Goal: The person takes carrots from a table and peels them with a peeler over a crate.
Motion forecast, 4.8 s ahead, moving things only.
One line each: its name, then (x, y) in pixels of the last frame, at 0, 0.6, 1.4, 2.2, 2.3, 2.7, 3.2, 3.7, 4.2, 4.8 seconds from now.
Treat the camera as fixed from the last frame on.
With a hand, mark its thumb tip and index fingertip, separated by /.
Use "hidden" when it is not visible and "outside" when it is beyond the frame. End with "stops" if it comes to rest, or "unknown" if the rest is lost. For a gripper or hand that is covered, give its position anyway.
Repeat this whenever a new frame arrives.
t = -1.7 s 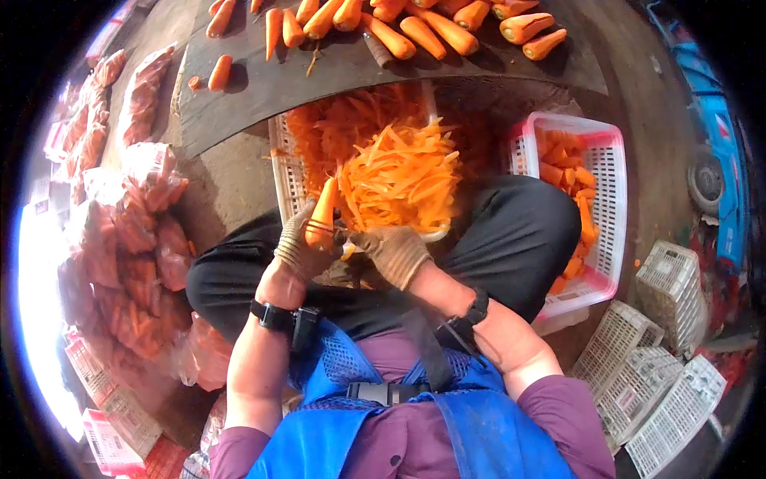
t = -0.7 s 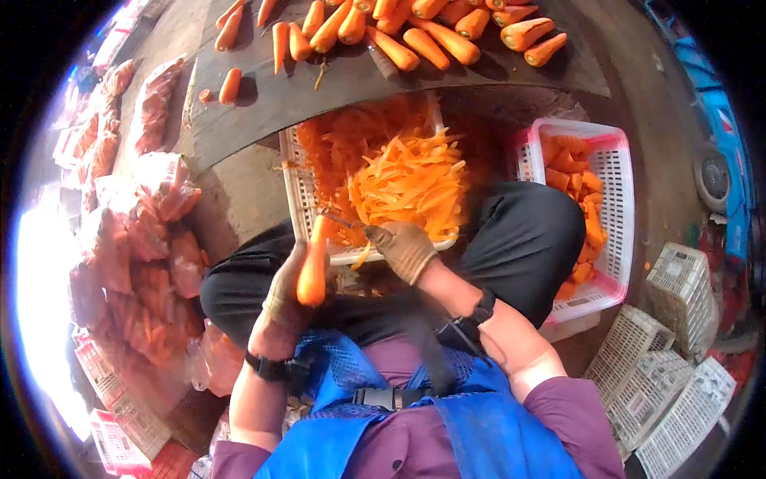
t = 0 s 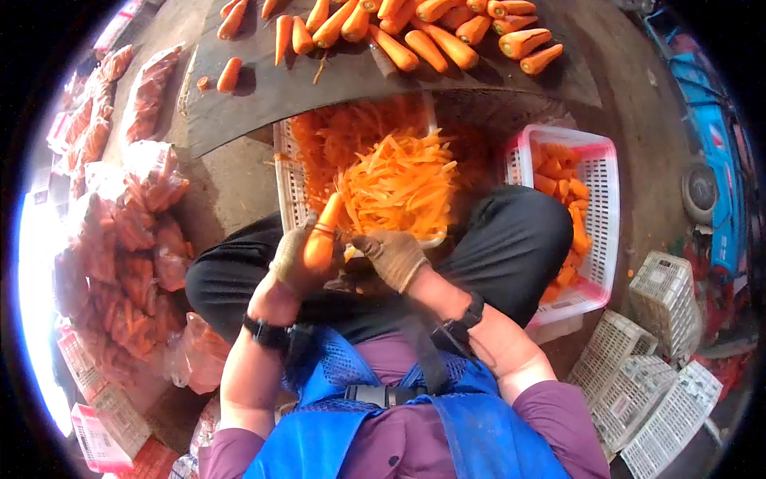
thick tapered carrot: (322, 235) (313, 236) (314, 262) (318, 216) (321, 220) (309, 264) (320, 213) (316, 274) (327, 224) (319, 256)
metal vegetable peeler: (339, 235) (335, 231) (337, 226) (333, 234) (334, 235) (336, 213) (334, 225) (341, 211) (341, 224) (341, 221)
left hand: (314, 213)/(339, 225) (298, 218)/(314, 227) (307, 226)/(331, 247) (308, 197)/(334, 200) (312, 199)/(336, 206) (295, 241)/(320, 255) (310, 191)/(333, 200) (303, 251)/(329, 265) (326, 223)/(336, 225) (306, 238)/(327, 246)
right hand: (350, 243)/(365, 251) (354, 237)/(367, 250) (354, 228)/(365, 243) (348, 245)/(357, 254) (348, 246)/(360, 253) (356, 220)/(367, 236) (352, 234)/(364, 250) (357, 219)/(369, 234) (356, 233)/(368, 246) (359, 229)/(370, 241)

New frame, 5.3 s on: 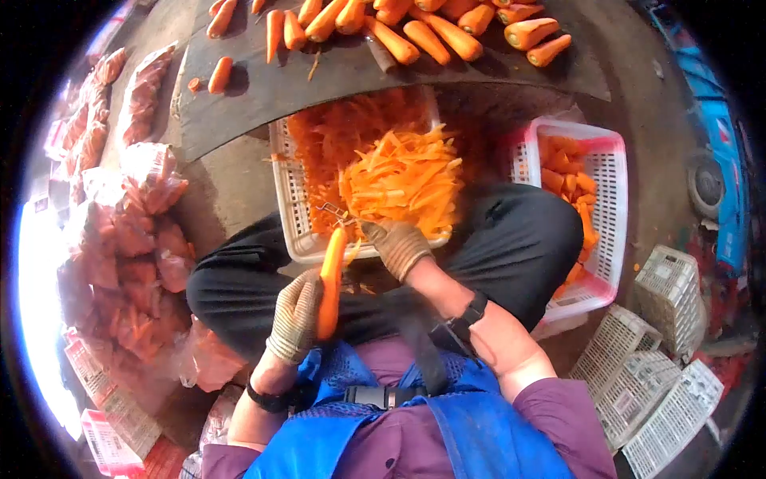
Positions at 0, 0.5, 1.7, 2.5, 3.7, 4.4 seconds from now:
thick tapered carrot: (330, 283) (332, 248) (313, 275) (307, 296) (369, 267) (314, 230)
metal vegetable peeler: (343, 216) (339, 225) (339, 223) (342, 215) (364, 178) (332, 233)
left hand: (319, 274)/(335, 276) (320, 240)/(332, 238) (300, 257)/(326, 267) (294, 282)/(317, 284) (347, 276)/(363, 258) (300, 226)/(319, 227)
right hand: (364, 222)/(378, 236) (359, 235)/(373, 244) (357, 231)/(372, 242) (359, 222)/(376, 237) (383, 199)/(375, 223) (350, 249)/(369, 248)

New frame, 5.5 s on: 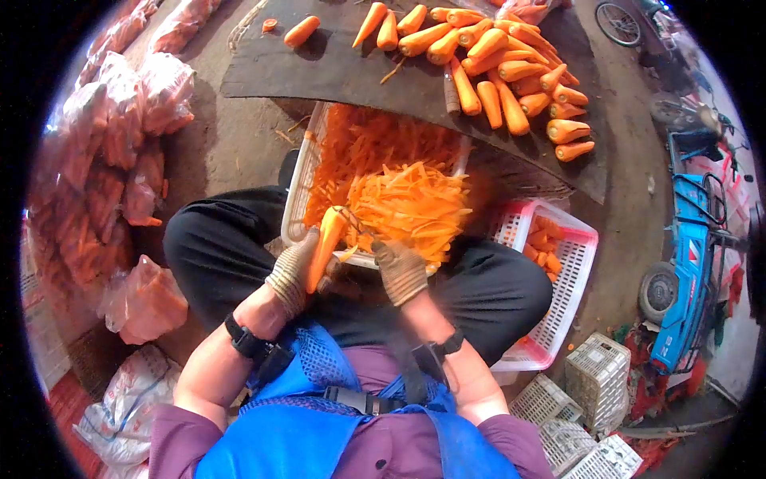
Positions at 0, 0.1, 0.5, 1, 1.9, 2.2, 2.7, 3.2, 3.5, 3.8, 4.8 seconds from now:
thick tapered carrot: (326, 244) (330, 239) (329, 255) (329, 257) (348, 234) (343, 236) (332, 250) (347, 236) (324, 240) (339, 236) (340, 230)
metal vegetable peeler: (357, 225) (354, 228) (344, 243) (357, 228) (372, 218) (371, 220) (384, 215) (365, 224) (369, 221) (364, 226) (362, 224)
left hand: (313, 226)/(336, 240) (319, 220)/(341, 234) (323, 233)/(337, 245) (324, 249)/(335, 260) (347, 242)/(344, 238) (343, 243)/(339, 255) (338, 267)/(326, 255) (347, 251)/(335, 244) (332, 260)/(321, 236) (342, 243)/(337, 230) (348, 247)/(342, 227)
right hand: (374, 243)/(383, 258) (371, 247)/(381, 258) (370, 250)/(381, 262) (374, 246)/(383, 257) (387, 241)/(392, 255) (388, 241)/(395, 255) (396, 233)/(397, 249) (382, 241)/(390, 256) (385, 236)/(392, 251) (378, 243)/(388, 256) (383, 238)/(389, 252)

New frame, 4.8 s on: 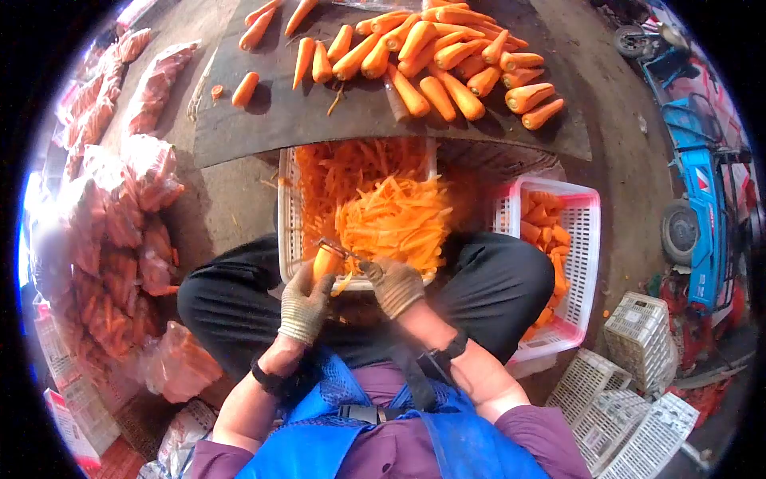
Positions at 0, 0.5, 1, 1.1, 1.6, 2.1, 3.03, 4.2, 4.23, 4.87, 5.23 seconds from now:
thick tapered carrot: (326, 263) (327, 261) (323, 271) (321, 266) (311, 272) (281, 121) (362, 41) stops
metal vegetable peeler: (342, 253) (345, 247) (359, 244) (352, 244) (358, 247) (357, 249) (340, 218) hidden hidden (331, 276) (325, 282)
long slender carrot: (304, 61) (304, 61) (304, 61) (304, 61) (304, 61) (304, 61) (295, 87) (312, 280) (318, 272) (323, 261) (320, 259)
left hand: (331, 278)/(324, 261) (328, 275)/(326, 266) (325, 286)/(309, 264) (322, 280)/(308, 262) (307, 289)/(295, 268) (279, 119)/(278, 113) (291, 56)/(301, 50) (283, 273)/(319, 281) (288, 268)/(322, 277) (298, 253)/(321, 261) (299, 251)/(326, 259)
right hand: (363, 261)/(377, 272) (363, 266)/(377, 272) (371, 255)/(385, 267) (367, 258)/(381, 267) (368, 259)/(380, 270) (359, 247)/(368, 263) (345, 220)/(351, 238) (376, 270)/(379, 262) (377, 271)/(381, 265) (350, 294)/(369, 299) (344, 295)/(358, 296)

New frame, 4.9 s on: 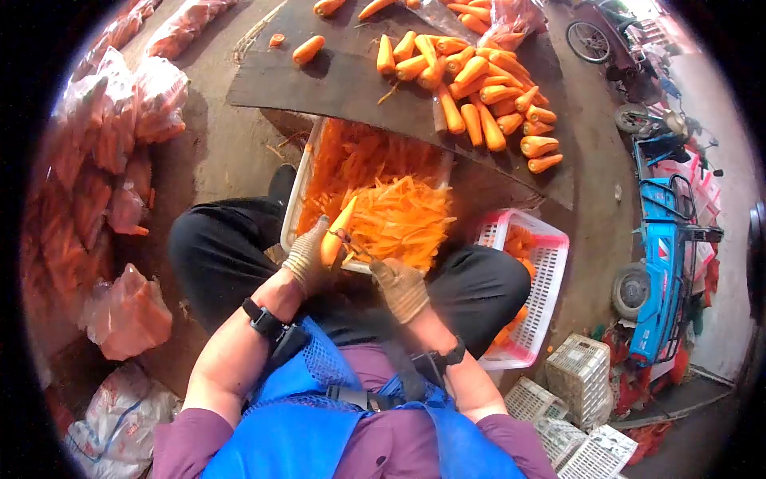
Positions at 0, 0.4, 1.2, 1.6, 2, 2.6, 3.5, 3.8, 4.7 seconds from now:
metal vegetable peeler: (353, 245) (345, 250) (386, 222) (397, 226) (370, 232) (345, 256) (356, 243) stops
long slender carrot: (337, 232) (343, 228) (356, 252) (356, 252) (342, 237) (344, 237) (342, 219) (350, 238) (345, 224)
left hand: (325, 216)/(342, 230) (334, 213)/(353, 228) (357, 231)/(369, 250) (364, 234)/(373, 248) (356, 239)/(356, 228) (347, 213)/(360, 231) (342, 199)/(354, 214) (355, 216)/(367, 232) (344, 198)/(357, 215)
right hand: (372, 265)/(380, 277) (364, 266)/(370, 272) (400, 242)/(396, 256) (411, 236)/(403, 254) (389, 251)/(390, 263) (360, 271)/(362, 268) (378, 255)/(373, 270) (378, 252)/(378, 264) (376, 256)/(372, 272)

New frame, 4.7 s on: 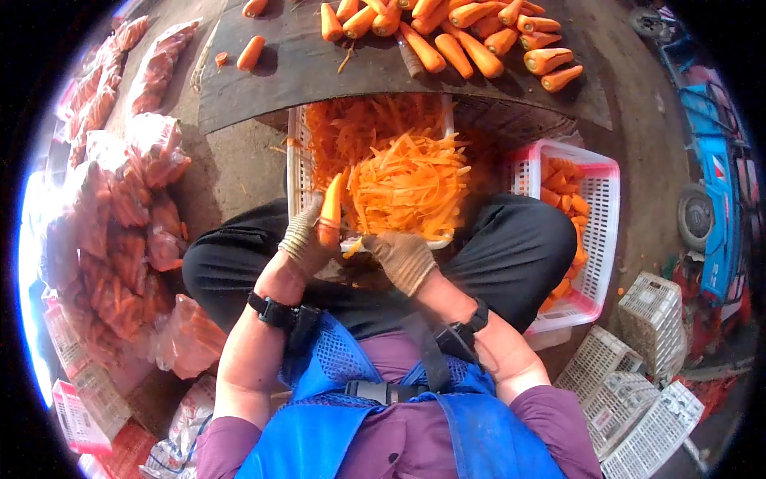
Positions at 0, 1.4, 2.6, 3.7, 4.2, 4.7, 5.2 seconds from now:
metal vegetable peeler: (342, 231) (357, 208) (348, 216) (346, 226) (340, 236) (348, 220) (340, 235)
long slender carrot: (330, 213) (320, 283) (316, 255) (311, 239) (325, 229) (308, 250) (323, 233)
left hand: (316, 189)/(339, 200) (320, 258)/(335, 270) (306, 227)/(329, 244) (301, 213)/(325, 230) (318, 204)/(336, 222) (305, 221)/(325, 237) (319, 210)/(335, 218)
right hand: (364, 241)/(375, 255) (379, 219)/(388, 235) (373, 223)/(382, 241) (370, 231)/(379, 248) (366, 236)/(373, 252) (371, 227)/(380, 246) (363, 247)/(369, 250)

